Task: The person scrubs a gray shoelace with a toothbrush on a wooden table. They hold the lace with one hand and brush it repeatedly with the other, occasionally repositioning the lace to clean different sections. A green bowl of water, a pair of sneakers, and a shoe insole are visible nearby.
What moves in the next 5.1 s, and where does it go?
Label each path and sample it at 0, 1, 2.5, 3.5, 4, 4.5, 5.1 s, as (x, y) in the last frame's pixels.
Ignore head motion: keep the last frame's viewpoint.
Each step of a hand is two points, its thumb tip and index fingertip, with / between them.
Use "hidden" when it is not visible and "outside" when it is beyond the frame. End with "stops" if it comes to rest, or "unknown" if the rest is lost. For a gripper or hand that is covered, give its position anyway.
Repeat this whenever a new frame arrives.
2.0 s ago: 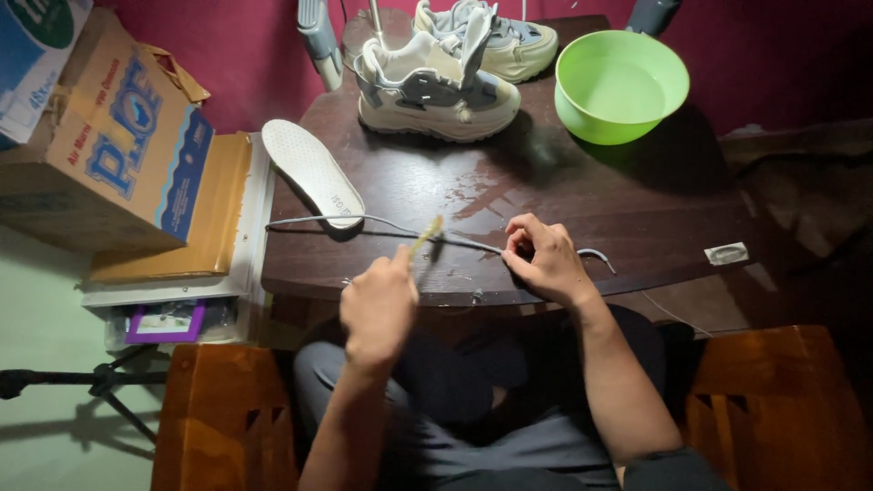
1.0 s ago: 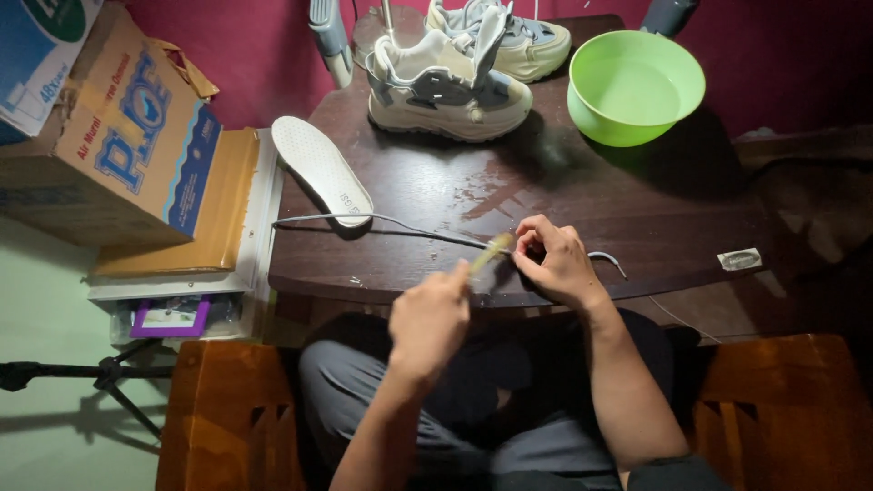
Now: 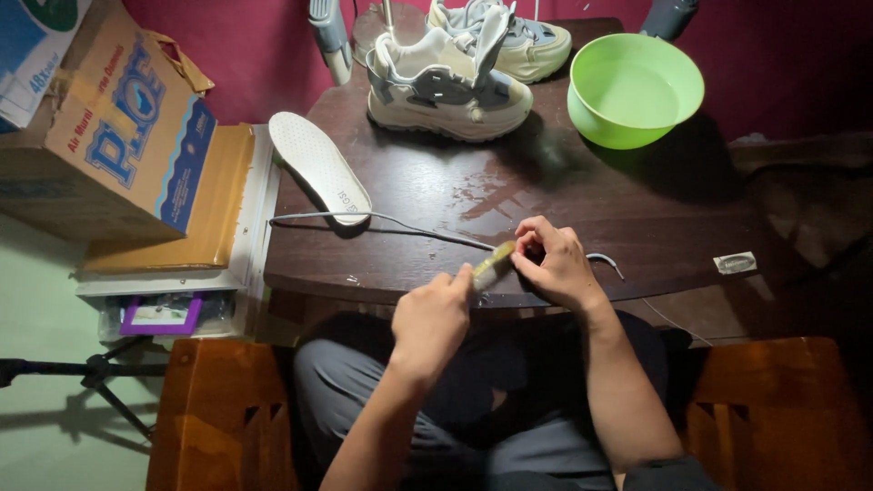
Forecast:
yellow toothbrush: (487, 265) (448, 254) (468, 265) (422, 253) (420, 253) (410, 247) (485, 272)
gray shoelace: (450, 239) (448, 232) (470, 250) stops
left hand: (459, 293)/(469, 272) (433, 279)/(435, 262) (445, 296)/(449, 275) (409, 278)/(408, 265) (408, 278)/(404, 267) (401, 272)/(398, 259) (467, 297)/(469, 279)

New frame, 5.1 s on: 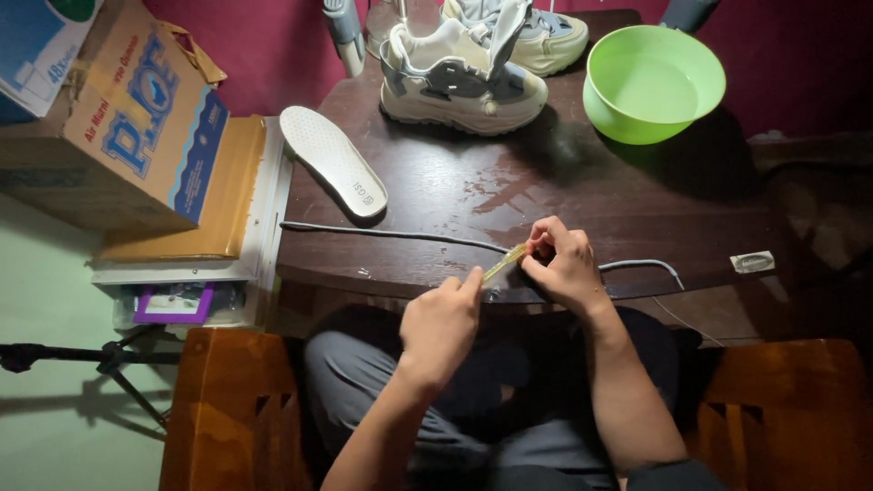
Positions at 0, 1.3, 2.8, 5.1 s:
yellow toothbrush: (496, 267) (430, 255) (462, 257) (469, 289)
left hand: (478, 291)/(480, 274) (421, 280)/(419, 269) (453, 283)/(451, 269) unknown
right hand: (526, 260)/(535, 243) (523, 258)/(533, 249) (524, 262)/(531, 240) (513, 270)/(495, 251)

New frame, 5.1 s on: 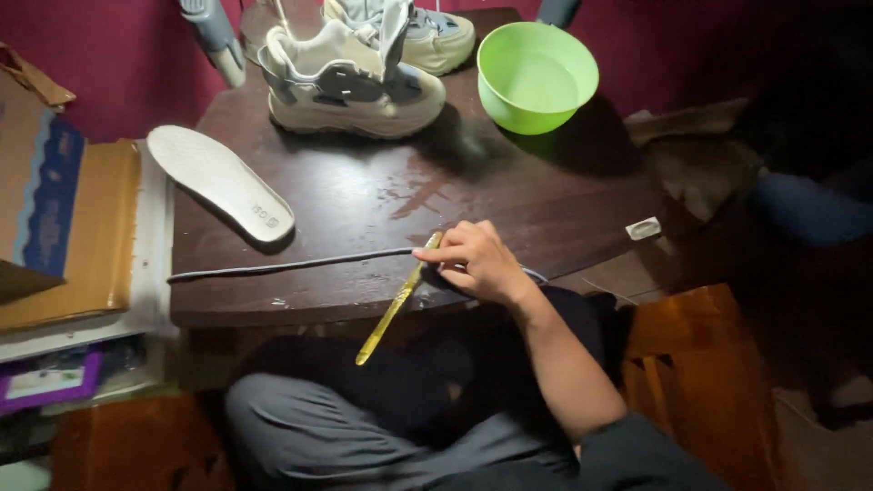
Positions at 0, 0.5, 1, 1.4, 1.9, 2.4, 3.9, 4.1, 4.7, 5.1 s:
yellow toothbrush: (398, 299) (399, 288) (413, 284) (419, 278) (413, 279) (417, 287) (384, 270) (406, 276) (358, 274) (392, 273)
right hand: (440, 271)/(419, 255) (436, 264)/(417, 251) (449, 258)/(430, 248) (446, 268)/(423, 252) (443, 271)/(422, 254) (451, 263)/(440, 201) (449, 263)/(436, 215) (449, 263)/(436, 217) (450, 264)/(437, 227) (451, 263)/(438, 235)

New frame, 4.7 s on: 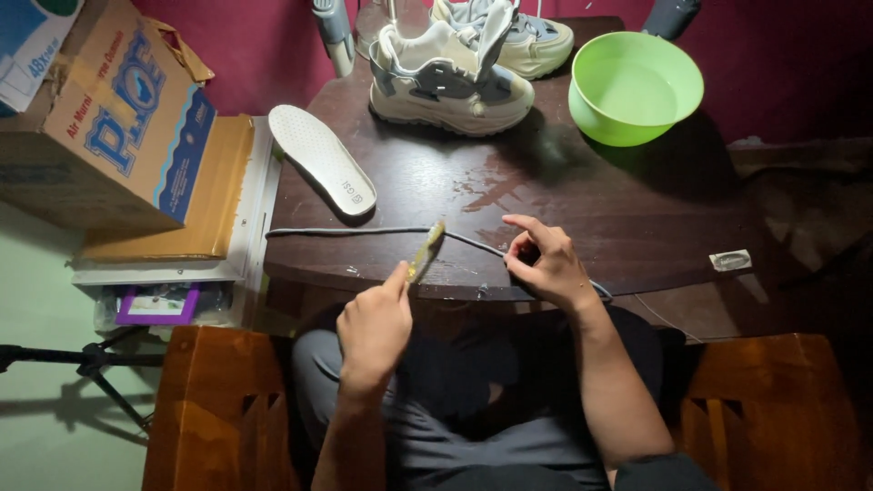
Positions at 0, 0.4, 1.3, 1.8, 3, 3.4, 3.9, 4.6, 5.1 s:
yellow toothbrush: (421, 255) (452, 259) (470, 273) (453, 269) (445, 253) (388, 242) (379, 243) (454, 257) (454, 257)
left hand: (404, 289)/(408, 269) (431, 292)/(436, 272) (447, 313)/(453, 283) (422, 296)/(429, 286) (411, 265)/(419, 258) (356, 263)/(365, 253) (345, 268)/(353, 257) (419, 277)/(428, 261) (416, 269)/(427, 263)

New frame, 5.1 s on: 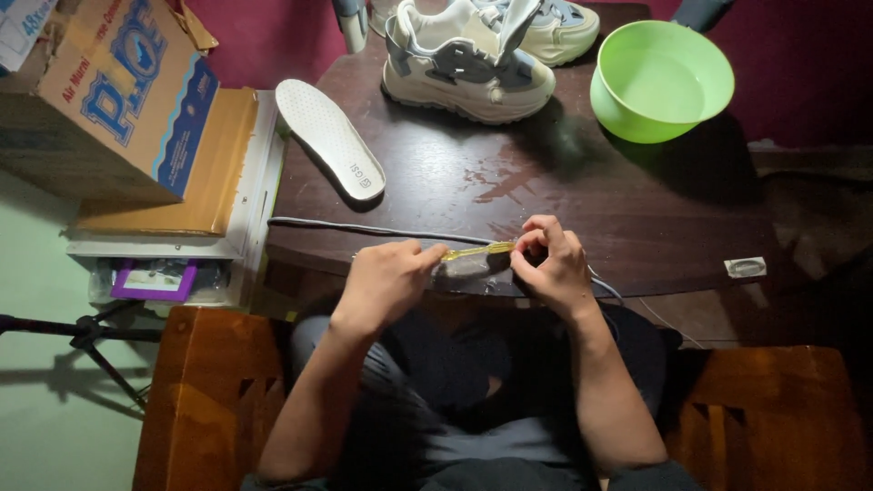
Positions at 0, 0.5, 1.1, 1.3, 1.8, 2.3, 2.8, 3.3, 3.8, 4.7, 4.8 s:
yellow toothbrush: (467, 252) (463, 251) (442, 269) (463, 270) (479, 266) (451, 252) (450, 242) (448, 245) (457, 249) (471, 255) (440, 252)
left hand: (426, 262)/(438, 258) (422, 261)/(436, 257) (406, 286)/(418, 280) (426, 290)/(437, 282) (439, 290)/(452, 279) (416, 268)/(422, 256) (421, 252)/(420, 253) (412, 258)/(425, 251) (420, 252)/(431, 248) (435, 260)/(445, 257) (404, 268)/(413, 259)
right hand: (516, 256)/(526, 231) (517, 258)/(528, 231) (531, 262)/(528, 228) (509, 263)/(510, 239) (518, 265)/(530, 236) (518, 264)/(532, 240) stops

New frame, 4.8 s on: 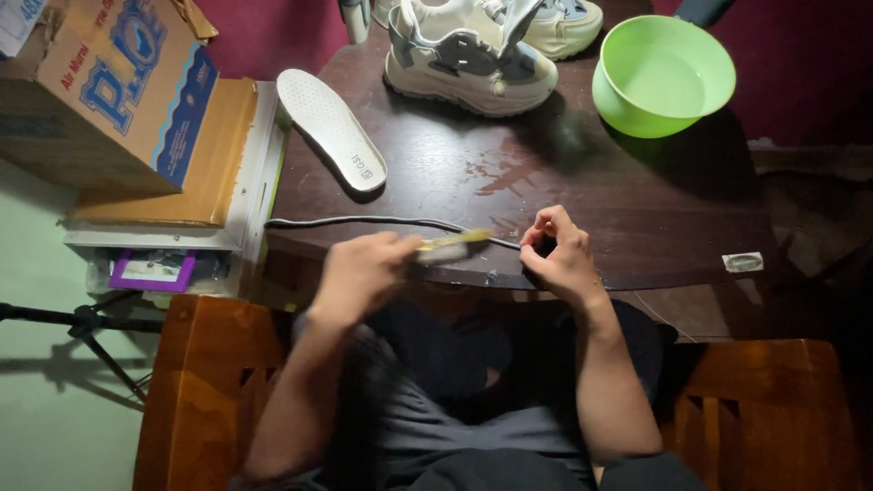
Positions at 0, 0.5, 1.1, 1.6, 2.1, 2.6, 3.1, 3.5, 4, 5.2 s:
yellow toothbrush: (441, 243) (416, 244) (420, 239) (459, 249) (472, 254) (463, 254) (439, 248) (401, 247) (460, 251) (464, 256)
gray shoelace: (491, 239) (489, 238) (488, 238) (486, 240) (488, 239) (486, 240) (486, 241) (486, 239) (485, 236) (473, 247)
left hand: (404, 258)/(414, 249) (387, 267)/(393, 258) (396, 265)/(400, 259) (431, 279)/(434, 268) (442, 283)/(447, 266) (439, 281)/(441, 266) (415, 274)/(417, 261) (382, 273)/(381, 259) (431, 281)/(433, 267) (439, 280)/(442, 268)

